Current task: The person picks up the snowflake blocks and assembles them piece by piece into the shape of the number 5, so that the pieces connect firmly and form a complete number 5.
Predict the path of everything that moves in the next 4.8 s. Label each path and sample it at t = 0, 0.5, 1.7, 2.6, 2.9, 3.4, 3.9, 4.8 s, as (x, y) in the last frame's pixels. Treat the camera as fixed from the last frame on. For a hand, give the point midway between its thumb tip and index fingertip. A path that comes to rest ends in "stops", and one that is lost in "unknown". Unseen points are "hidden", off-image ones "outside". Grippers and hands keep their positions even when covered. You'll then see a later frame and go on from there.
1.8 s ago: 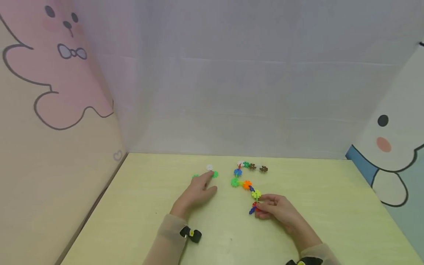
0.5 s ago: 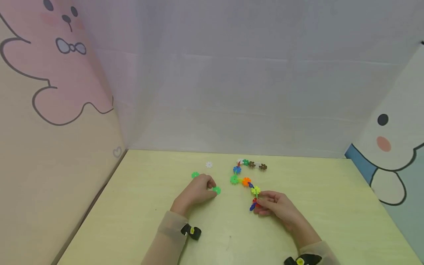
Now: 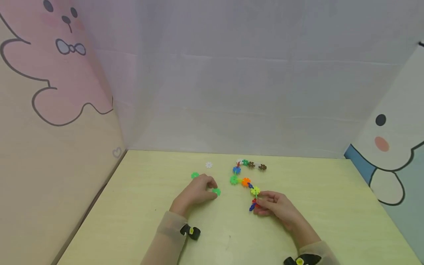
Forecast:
multicolored snowflake block chain: (246, 182) (247, 182) (246, 181) (242, 180) (240, 178) (240, 175) stops
green snowflake block: (217, 192) (227, 199) (245, 214) (245, 213) (246, 211) (248, 202) stops
left hand: (215, 192) (225, 199) (242, 213) (241, 212) (242, 209) (244, 203) (230, 191) (189, 174)

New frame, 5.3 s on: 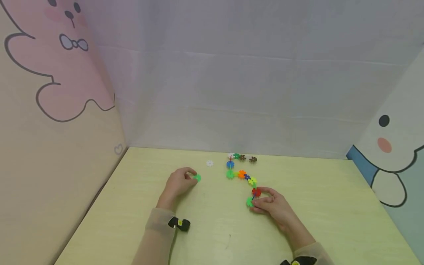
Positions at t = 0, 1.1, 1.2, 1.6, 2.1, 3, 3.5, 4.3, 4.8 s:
green snowflake block: (197, 177) (240, 199) (241, 200) (243, 201) (244, 201) (245, 202) stops
left hand: (196, 177) (236, 201) (237, 203) (238, 203) (239, 204) (241, 205) stops

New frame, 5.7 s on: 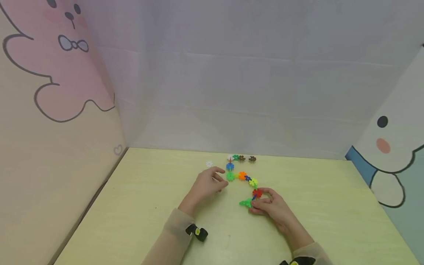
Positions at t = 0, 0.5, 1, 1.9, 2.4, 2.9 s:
white snowflake block: (209, 164) (208, 164) (210, 167) (234, 198) (234, 201) (236, 203)
left hand: (226, 177) (208, 161) (209, 167) (230, 198) (232, 200) (233, 202)

